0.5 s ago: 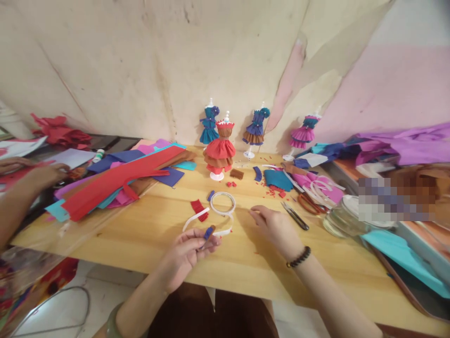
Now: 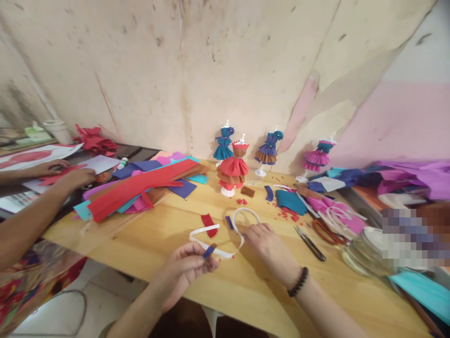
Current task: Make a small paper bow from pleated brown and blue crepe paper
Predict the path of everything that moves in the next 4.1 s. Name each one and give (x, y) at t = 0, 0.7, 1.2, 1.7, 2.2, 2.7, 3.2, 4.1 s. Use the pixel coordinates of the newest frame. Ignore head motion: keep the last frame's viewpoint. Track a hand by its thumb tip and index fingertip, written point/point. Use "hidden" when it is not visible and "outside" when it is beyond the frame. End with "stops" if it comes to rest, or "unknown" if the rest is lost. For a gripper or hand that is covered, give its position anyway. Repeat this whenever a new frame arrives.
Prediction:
small blue crepe paper piece: (209, 252) (243, 213) (237, 205) (235, 203) (232, 201) (241, 213) (241, 208) (239, 206)
white tape roll: (246, 222) (259, 222) (270, 222) stops
white tape backing strip: (222, 253) (251, 219) (247, 202) (259, 200) stops
left hand: (210, 257)/(207, 257) (242, 216)/(238, 215) (235, 210)/(231, 209) (233, 209)/(230, 207) (231, 205)/(227, 205) (241, 215)/(238, 214) (241, 212)/(237, 213) (234, 211)/(237, 210)
right hand: (248, 238)/(243, 237) (259, 214)/(256, 220) (256, 206)/(253, 202) (237, 217)/(235, 210) (242, 215)/(237, 217) (244, 215)/(240, 221) (241, 214)/(238, 223) (238, 215)/(234, 217)

